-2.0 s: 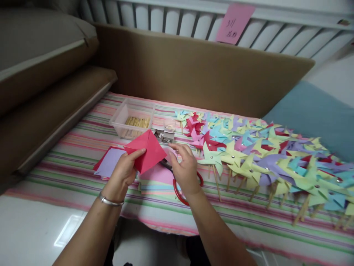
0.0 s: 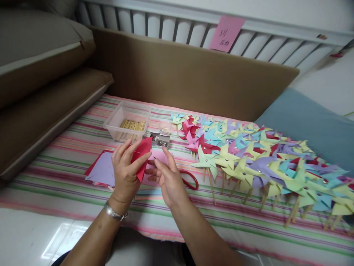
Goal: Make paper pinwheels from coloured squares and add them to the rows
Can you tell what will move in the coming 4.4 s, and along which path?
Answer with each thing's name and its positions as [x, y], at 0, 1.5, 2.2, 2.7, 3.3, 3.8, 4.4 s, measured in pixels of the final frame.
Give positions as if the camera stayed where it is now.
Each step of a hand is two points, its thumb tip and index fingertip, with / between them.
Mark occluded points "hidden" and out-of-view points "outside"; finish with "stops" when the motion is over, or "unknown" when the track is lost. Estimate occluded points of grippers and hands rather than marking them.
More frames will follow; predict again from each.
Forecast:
red paper square: [143, 155] [141, 155] [148, 154] [150, 156] [148, 162] [153, 167] [150, 162]
left hand: [144, 160]/[152, 153] [145, 156]/[141, 156] [150, 159]/[148, 158] [150, 161]/[149, 160] [152, 163]/[150, 159] [155, 169]/[153, 165] [153, 161]/[151, 160]
right hand: [156, 159]/[163, 147] [150, 168]/[141, 166] [149, 166]/[149, 167] [153, 163]/[153, 165] [152, 164]/[156, 158] [157, 165]/[159, 149] [159, 160]/[164, 146]

